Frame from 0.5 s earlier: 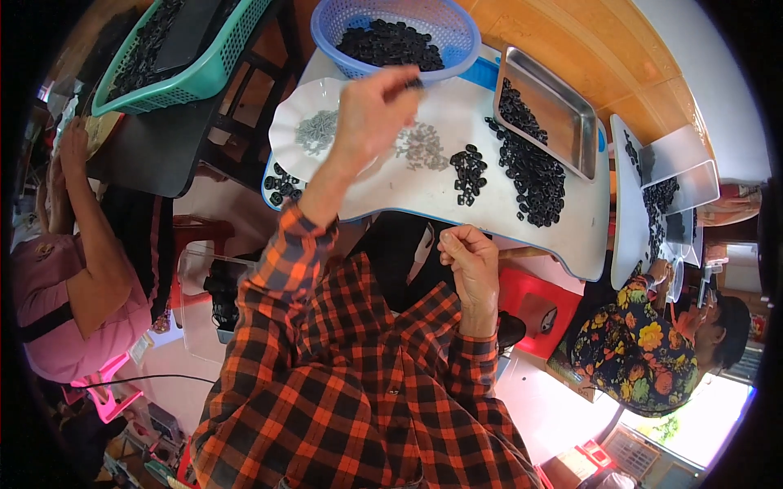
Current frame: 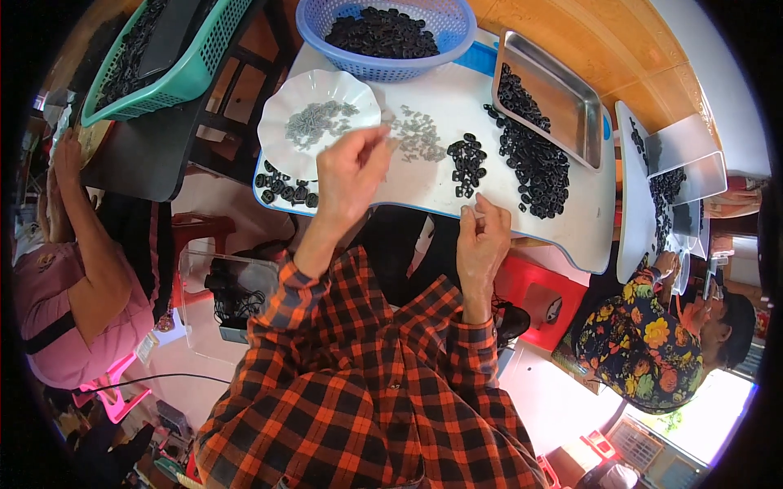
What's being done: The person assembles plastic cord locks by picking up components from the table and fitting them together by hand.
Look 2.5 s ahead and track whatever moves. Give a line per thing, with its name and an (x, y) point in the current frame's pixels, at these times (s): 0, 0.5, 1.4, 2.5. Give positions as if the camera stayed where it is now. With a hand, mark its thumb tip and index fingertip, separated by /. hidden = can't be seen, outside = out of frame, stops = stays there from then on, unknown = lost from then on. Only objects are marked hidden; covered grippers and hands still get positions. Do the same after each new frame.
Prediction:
black plastic cord lock piece: (460, 191) (441, 187) (435, 184) (429, 180)
black plastic cord lock piece: (458, 176) (439, 171) stops
left hand: (391, 147)/(386, 134) (395, 200)/(392, 190) (403, 221)/(399, 210) (403, 224)/(400, 212)
right hand: (470, 212)/(481, 198) (446, 199)/(453, 185) (443, 195)/(446, 186) (434, 187)/(440, 186)

